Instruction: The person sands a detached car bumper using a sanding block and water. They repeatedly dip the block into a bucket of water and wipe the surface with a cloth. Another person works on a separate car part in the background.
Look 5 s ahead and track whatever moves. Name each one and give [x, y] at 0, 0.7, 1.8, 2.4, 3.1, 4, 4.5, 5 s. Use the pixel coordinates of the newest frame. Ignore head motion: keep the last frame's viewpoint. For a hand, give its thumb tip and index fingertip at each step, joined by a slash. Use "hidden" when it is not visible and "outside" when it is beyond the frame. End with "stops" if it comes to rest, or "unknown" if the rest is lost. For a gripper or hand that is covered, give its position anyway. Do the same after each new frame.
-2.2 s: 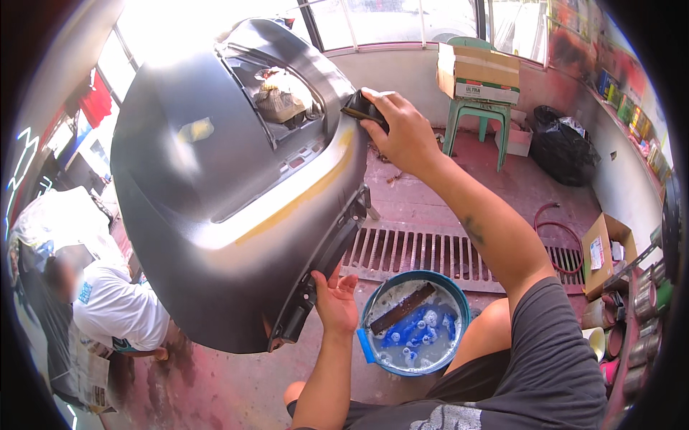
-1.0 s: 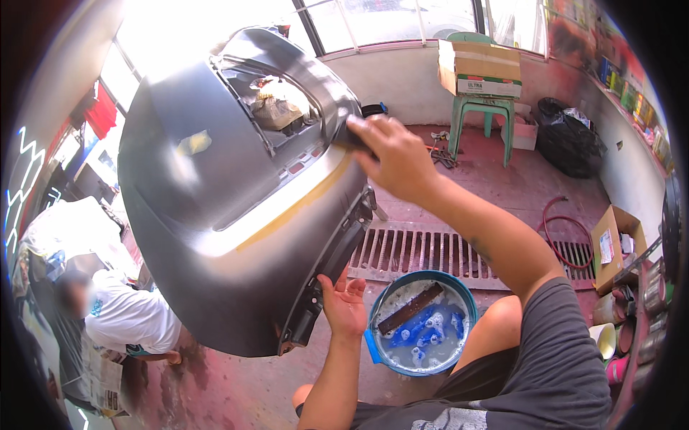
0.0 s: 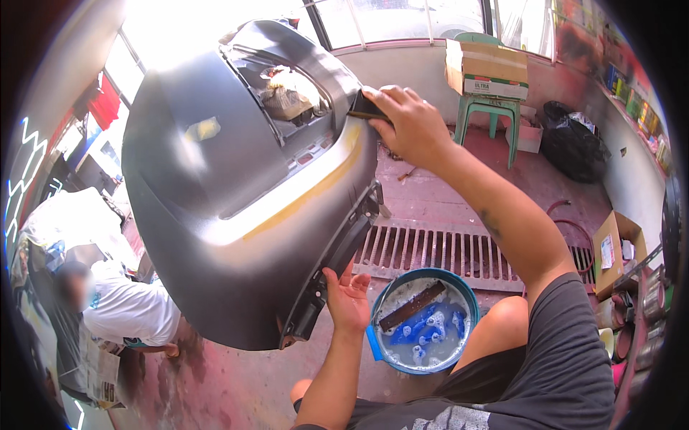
black sanding block: [369, 105] [363, 121] [396, 118] [375, 202] [379, 152] [351, 187] [384, 146] [404, 189]
dark sandpaper sheet: [361, 110] [355, 127] [391, 118] [372, 209] [373, 148] [343, 182] [378, 141] [405, 200]
right hand: [372, 130]/[362, 97] [368, 141]/[358, 109] [391, 135]/[403, 95] [385, 217]/[348, 154] [367, 154]/[386, 139] [346, 176]/[372, 162] [365, 149]/[389, 146] [401, 174]/[400, 173]

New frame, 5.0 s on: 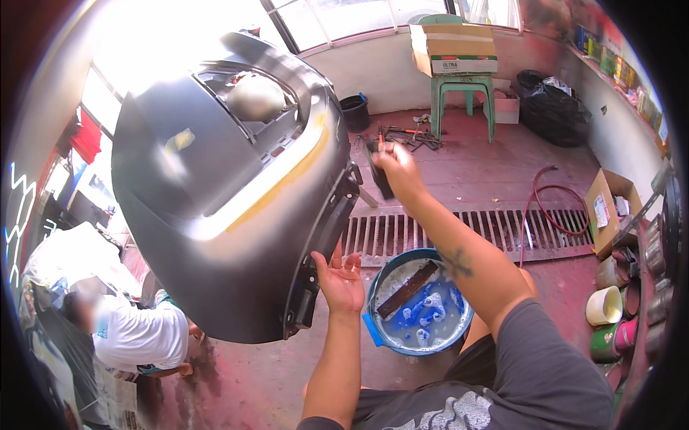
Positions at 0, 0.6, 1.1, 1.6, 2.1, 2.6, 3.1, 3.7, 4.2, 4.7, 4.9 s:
black sanding block: [380, 172] [418, 304] [407, 271] [400, 270] [400, 257] [382, 267] [381, 273] [381, 303] [399, 293] [416, 301] [403, 293]
dark sandpaper sheet: [382, 183] [417, 305] [403, 268] [396, 264] [376, 270] [371, 251] [370, 261] [381, 309] [395, 294] [415, 303] [399, 293]
left hand: [308, 255]/[326, 237] [314, 252]/[331, 235] [329, 250]/[343, 240] [402, 272]/[386, 253] [359, 272]/[374, 265] [365, 273]/[375, 255] [369, 282]/[379, 263] [381, 295]/[384, 285] [372, 310]/[363, 297] [284, 336]/[270, 319] [275, 329]/[264, 313]
right hand: [374, 158]/[374, 158] [426, 311]/[419, 295] [407, 252]/[394, 259] [392, 244]/[387, 262] [395, 265]/[396, 244] [393, 283]/[373, 258] [394, 292]/[373, 275] [393, 307]/[374, 293] [400, 305]/[397, 285] [417, 313]/[418, 292] [407, 307]/[406, 287]

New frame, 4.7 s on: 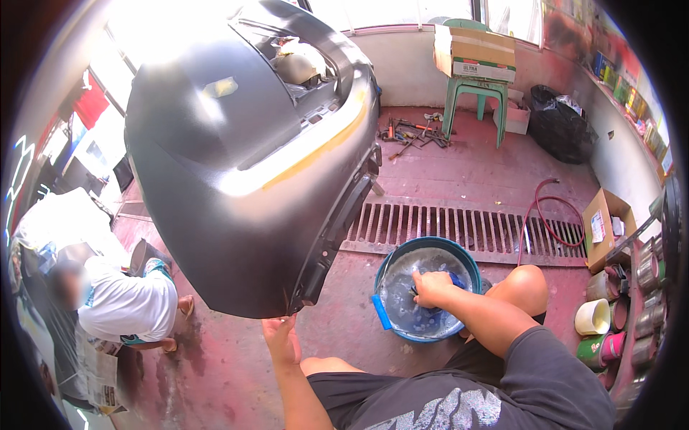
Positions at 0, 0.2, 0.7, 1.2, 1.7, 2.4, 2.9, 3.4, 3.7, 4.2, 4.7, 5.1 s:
black sanding block: [417, 290] [406, 280] [403, 258] [377, 113] [337, 148] [295, 171] [303, 161] [327, 150] [335, 146] [361, 145] [298, 202] [286, 204]
dark sandpaper sheet: [416, 291] [403, 280] [400, 258] [375, 108] [335, 145] [292, 170] [299, 160] [326, 148] [335, 145] [361, 142] [298, 202] [286, 204]
left hand: [286, 314]/[272, 296] [279, 306]/[267, 289] [274, 307]/[271, 293] [275, 305]/[276, 291] [277, 306]/[274, 291] [277, 306]/[276, 290] [280, 304]/[279, 290] [284, 302]/[282, 286] [281, 302]/[283, 286] [284, 302]/[280, 287] [283, 306]/[280, 289] [280, 307]/[280, 290]
right hand: [417, 301]/[419, 281] [410, 293]/[410, 274] [403, 270]/[403, 253] [364, 123]/[379, 97] [337, 145]/[351, 115] [296, 176]/[308, 136] [300, 170]/[304, 131] [315, 164]/[321, 127] [324, 158]/[342, 127] [339, 148]/[363, 135] [297, 200]/[321, 172] [295, 196]/[315, 168]

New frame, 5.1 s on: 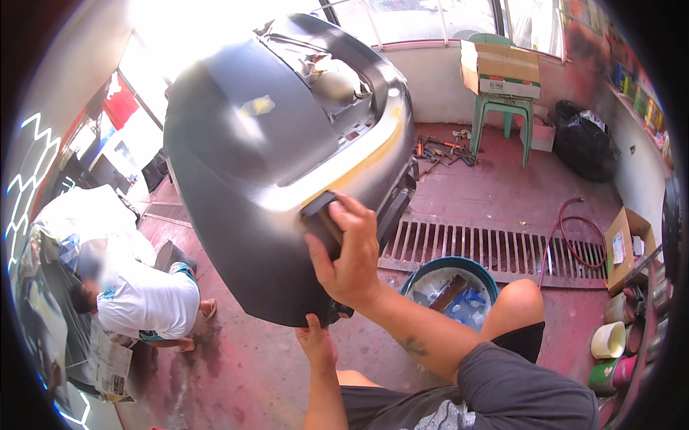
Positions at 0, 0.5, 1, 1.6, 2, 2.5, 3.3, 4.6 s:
black sanding block: [324, 221] [327, 209] [385, 178] [377, 183] [370, 183] [318, 215] [324, 202] [320, 216]
dark sandpaper sheet: [324, 221] [327, 209] [385, 178] [377, 183] [370, 183] [318, 215] [324, 202] [320, 216]
right hand: [332, 214]/[353, 188] [330, 212]/[346, 186] [358, 186]/[383, 170] [360, 187]/[383, 171] [339, 195]/[366, 173] [320, 210]/[346, 184] [319, 209]/[338, 175] [318, 218]/[338, 187]

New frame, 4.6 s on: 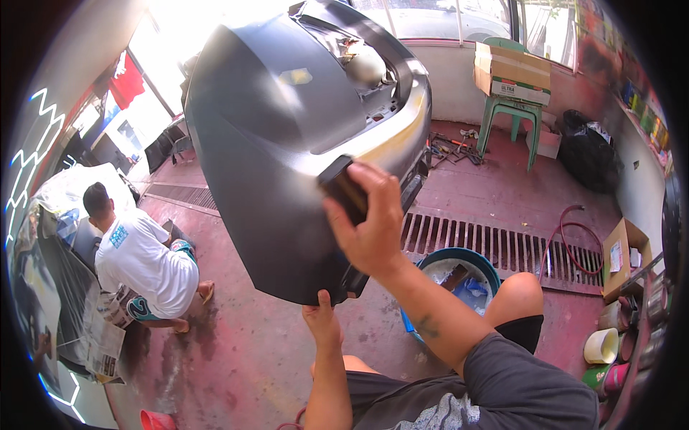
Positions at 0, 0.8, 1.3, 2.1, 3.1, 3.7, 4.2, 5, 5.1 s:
black sanding block: [343, 188] [429, 137] [391, 169] [395, 158] [448, 297] [438, 294] [423, 288] [437, 268] [440, 263]
dark sandpaper sheet: [343, 188] [429, 137] [391, 169] [395, 158] [447, 300] [438, 295] [423, 289] [437, 270] [439, 265]
left hand: [322, 291]/[320, 279] [319, 294]/[323, 280] [311, 300]/[311, 283] [309, 302]/[310, 286] [376, 315]/[372, 315] [434, 314]/[427, 300] [430, 317]/[426, 319] [381, 290]/[381, 310] [379, 277]/[378, 297]
right hand: [340, 191]/[364, 161] [414, 139]/[427, 135] [389, 163]/[408, 152] [386, 153]/[408, 142] [457, 311]/[441, 296] [450, 300]/[432, 295] [433, 296]/[420, 286] [444, 275]/[433, 266] [444, 271]/[433, 260]

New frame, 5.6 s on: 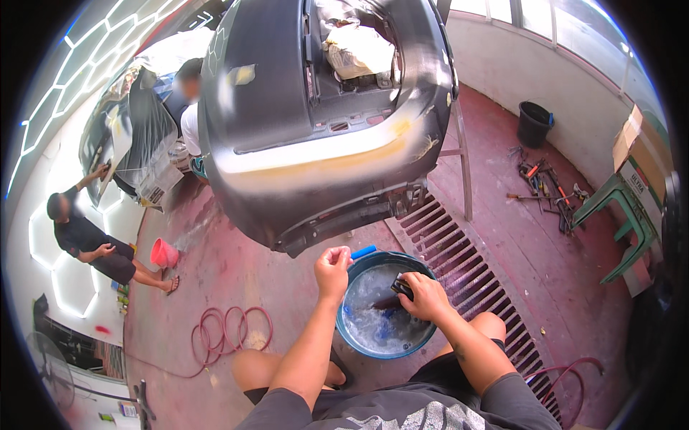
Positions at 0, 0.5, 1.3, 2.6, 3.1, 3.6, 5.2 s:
black sanding block: [403, 288] [401, 290] [403, 282] [405, 280] [388, 287] [399, 301] [404, 306]
dark sandpaper sheet: [401, 288] [398, 291] [402, 283] hidden [387, 288] [398, 302] [402, 307]
left hand: [347, 248]/[347, 249] [326, 223]/[346, 212] [345, 223]/[367, 217] [334, 225]/[353, 216] [331, 227]/[352, 216] [337, 224]/[358, 213] [336, 226]/[359, 216]
right hand: [402, 296]/[403, 278] [399, 297]/[401, 281] [400, 296]/[405, 268] [403, 293]/[402, 276] [388, 294]/[389, 275] [403, 311]/[396, 292] [405, 320]/[403, 297]

